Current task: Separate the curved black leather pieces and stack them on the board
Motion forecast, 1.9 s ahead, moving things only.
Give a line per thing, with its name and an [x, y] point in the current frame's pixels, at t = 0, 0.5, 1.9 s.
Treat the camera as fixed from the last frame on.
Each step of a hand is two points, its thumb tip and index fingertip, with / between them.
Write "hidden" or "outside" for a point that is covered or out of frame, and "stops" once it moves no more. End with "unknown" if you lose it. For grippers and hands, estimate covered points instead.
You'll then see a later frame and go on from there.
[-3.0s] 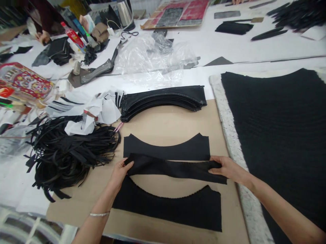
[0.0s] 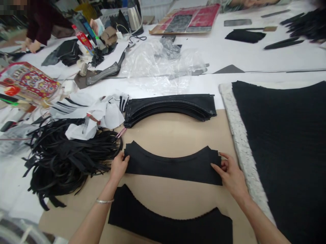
curved black leather piece: [170, 230] [170, 230] [181, 236]
left hand: [129, 156]/[126, 159] [136, 158]/[134, 152] [108, 204]/[111, 202]
right hand: [215, 163]/[221, 154] [213, 162]/[220, 154] [130, 211]/[125, 214]

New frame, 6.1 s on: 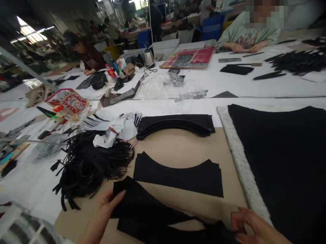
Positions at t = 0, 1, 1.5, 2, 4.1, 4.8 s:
curved black leather piece: [166, 213] [173, 178] [173, 178] [176, 186] [178, 186] [174, 185]
left hand: [126, 189]/[128, 186] [138, 172]/[137, 170] [136, 172]/[135, 170] [140, 171]/[136, 174] [137, 172]/[132, 176] [179, 194]/[189, 184]
right hand: [237, 230]/[239, 230] [213, 185]/[217, 183] [212, 179]/[216, 175] [216, 185]/[216, 184] [213, 184]/[216, 181] [220, 186]/[224, 181]

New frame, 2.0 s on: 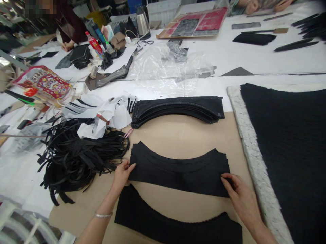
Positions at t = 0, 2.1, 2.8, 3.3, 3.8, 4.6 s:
left hand: [137, 164]/[133, 168] [134, 165]/[129, 169] [182, 187]/[193, 178] [182, 189]/[193, 180] [182, 189]/[188, 179] [176, 191]/[183, 179]
right hand: [224, 179]/[223, 177] [220, 177]/[222, 173] [229, 180]/[233, 174] [225, 180]/[230, 172] [226, 179]/[229, 172] [223, 177]/[226, 175]

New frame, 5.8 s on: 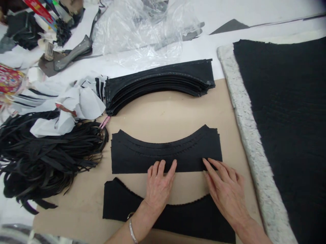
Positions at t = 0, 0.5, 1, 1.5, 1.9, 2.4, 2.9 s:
curved black leather piece: [166, 163] [168, 163] [166, 164] [168, 163] [165, 163] [159, 165] [162, 171]
left hand: [171, 173]/[176, 161] [146, 172]/[148, 161] [145, 171]/[152, 159] [146, 171]/[152, 159] [136, 169]/[135, 157] [120, 178]/[119, 167] [112, 196]/[104, 192]
right hand: [210, 174]/[204, 159] [197, 174]/[193, 157] [183, 173]/[176, 160] [180, 172]/[173, 159] [180, 172]/[172, 159] [206, 193]/[203, 179] [146, 225]/[141, 217]

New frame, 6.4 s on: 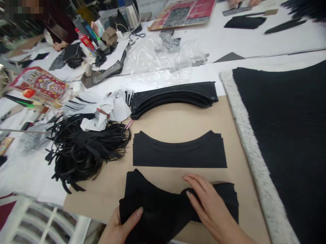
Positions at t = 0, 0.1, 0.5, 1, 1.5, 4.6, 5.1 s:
curved black leather piece: [178, 159] [178, 159] [178, 159] [177, 158] [179, 159] [230, 202] [228, 200]
curved black leather piece: [176, 211] [177, 208] [173, 205] [176, 202] stops
right hand: [189, 194]/[182, 182] [190, 189]/[183, 176] [183, 198]/[179, 190] [189, 174]/[187, 171] [206, 162]/[205, 161] [223, 154]/[220, 153] [223, 152]/[222, 144]

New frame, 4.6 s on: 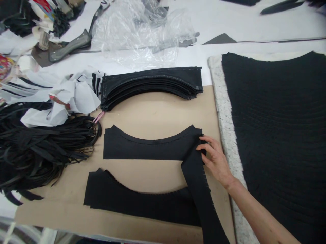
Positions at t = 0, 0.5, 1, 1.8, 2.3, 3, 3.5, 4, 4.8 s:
curved black leather piece: [204, 200] [201, 197] [158, 177] [158, 154] [159, 157] [154, 155] [153, 156] [153, 157] [158, 159]
right hand: [202, 152]/[198, 151] [202, 151]/[202, 142] [202, 145]/[210, 139] [197, 150]/[196, 146] unknown

